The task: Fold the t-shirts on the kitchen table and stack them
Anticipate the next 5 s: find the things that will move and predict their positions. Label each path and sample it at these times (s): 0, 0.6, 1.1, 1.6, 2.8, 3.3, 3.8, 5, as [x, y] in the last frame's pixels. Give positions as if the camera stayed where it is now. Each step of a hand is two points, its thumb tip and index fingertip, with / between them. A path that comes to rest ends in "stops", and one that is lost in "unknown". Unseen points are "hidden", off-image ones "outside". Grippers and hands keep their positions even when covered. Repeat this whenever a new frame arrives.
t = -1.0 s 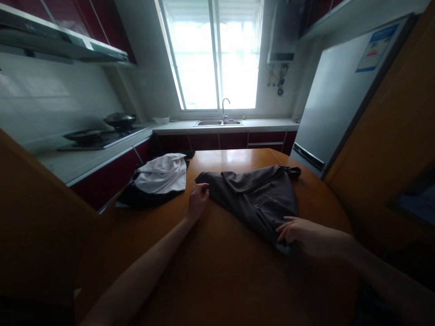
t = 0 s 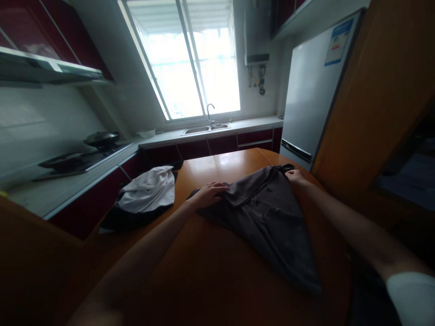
dark gray t-shirt with lettering: [262, 210] [256, 201] [251, 198] [235, 191] [230, 205] [231, 205] [229, 207] [227, 213]
left hand: [223, 198]/[230, 190] [209, 155]/[207, 155] [191, 160]/[195, 160] [201, 179]/[201, 177] [168, 277]/[176, 272] [206, 244]/[209, 234] [116, 229]/[100, 218] [216, 241]/[219, 241]

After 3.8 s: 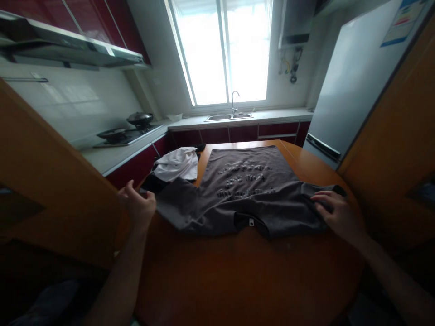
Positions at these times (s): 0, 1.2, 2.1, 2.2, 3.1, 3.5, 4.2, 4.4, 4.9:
dark gray t-shirt with lettering: [246, 187] [240, 194] [239, 192] [239, 190] [241, 190] [241, 189] [244, 190] [245, 189] [248, 196]
left hand: [155, 187]/[144, 177] [232, 213]/[234, 214] [234, 218]/[236, 221] [234, 218]/[236, 220] [243, 242]/[249, 245] [241, 241]/[246, 244] [240, 262]/[241, 263] [238, 257]/[240, 261] [237, 237]/[243, 239]
right hand: [315, 204]/[311, 202] [333, 205]/[328, 201] [338, 198]/[335, 181] [342, 198]/[335, 183] [344, 187]/[342, 185] [319, 178]/[325, 178] [296, 262]/[283, 248] [292, 251]/[285, 256] [298, 232]/[289, 229]

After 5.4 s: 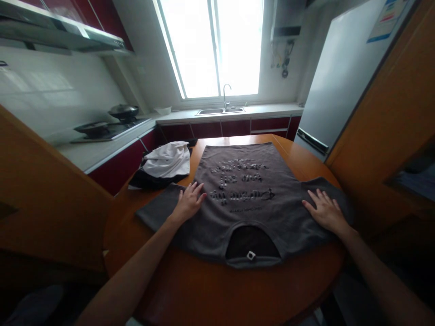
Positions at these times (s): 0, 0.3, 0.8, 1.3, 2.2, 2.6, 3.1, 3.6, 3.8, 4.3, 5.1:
left hand: [204, 193]/[203, 185] [204, 197]/[205, 188] [188, 231]/[189, 212] [208, 228]/[214, 208] [219, 209]/[225, 194] [210, 178]/[205, 170] [223, 165]/[219, 160] [215, 150]/[211, 146] [215, 151]/[212, 147] [221, 150]/[216, 145] [239, 200]/[238, 183]
right hand: [304, 202]/[309, 192] [301, 199]/[303, 188] [281, 223]/[279, 208] [275, 243]/[267, 220] [271, 211]/[264, 194] [272, 176]/[275, 168] [261, 162]/[265, 157] [266, 149]/[270, 146] [264, 148]/[269, 145] [260, 145]/[264, 142] [243, 176]/[243, 167]

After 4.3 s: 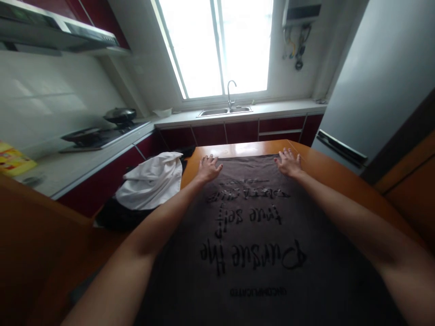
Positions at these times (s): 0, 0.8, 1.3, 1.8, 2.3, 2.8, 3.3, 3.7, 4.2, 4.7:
dark gray t-shirt with lettering: [251, 235] [251, 235] [251, 235] [251, 235] [251, 235] [251, 235] [253, 240] [255, 245] [257, 241] [259, 233]
left hand: [223, 164]/[217, 156] [249, 270]/[247, 228] [252, 306]/[245, 256] unknown
right hand: [276, 157]/[281, 152] [255, 222]/[254, 200] [257, 248]/[258, 224] [255, 247]/[258, 225] stops

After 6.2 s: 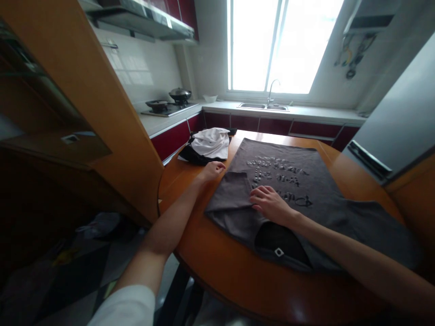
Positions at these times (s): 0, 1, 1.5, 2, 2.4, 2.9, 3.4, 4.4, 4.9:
left hand: [224, 169]/[226, 170] [229, 171]/[233, 172] [229, 172]/[229, 169] [242, 183]/[243, 173] [241, 182]/[242, 173] [245, 183]/[248, 174] unknown
right hand: [253, 205]/[251, 204] [247, 178]/[247, 178] [246, 172]/[248, 168] [253, 210]/[251, 209] [255, 204]/[253, 204] [248, 210]/[246, 208] [244, 252]/[227, 226] [242, 252]/[228, 231] [242, 256]/[228, 233]

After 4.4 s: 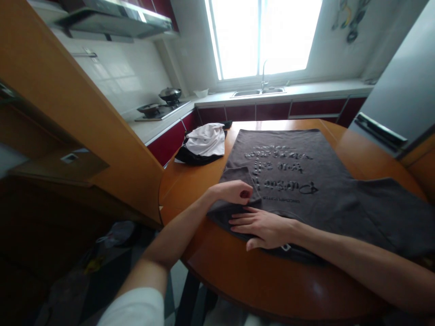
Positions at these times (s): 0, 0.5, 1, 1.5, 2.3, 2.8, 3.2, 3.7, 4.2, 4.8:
left hand: [247, 203]/[246, 202] [249, 196]/[248, 197] [248, 187]/[247, 189] [243, 183]/[241, 186] [243, 200]/[242, 197] [244, 206]/[245, 200] [249, 204]/[247, 203] [255, 204]/[248, 201] [254, 194]/[252, 197] [238, 168]/[241, 164]
right hand: [245, 253]/[229, 232] [246, 257]/[230, 234] [246, 256]/[229, 235] [245, 252]/[226, 227] [209, 245]/[209, 226] [209, 249]/[211, 229] [211, 251]/[211, 228] [210, 253]/[212, 228] [213, 225]/[210, 222] [243, 198]/[238, 183]

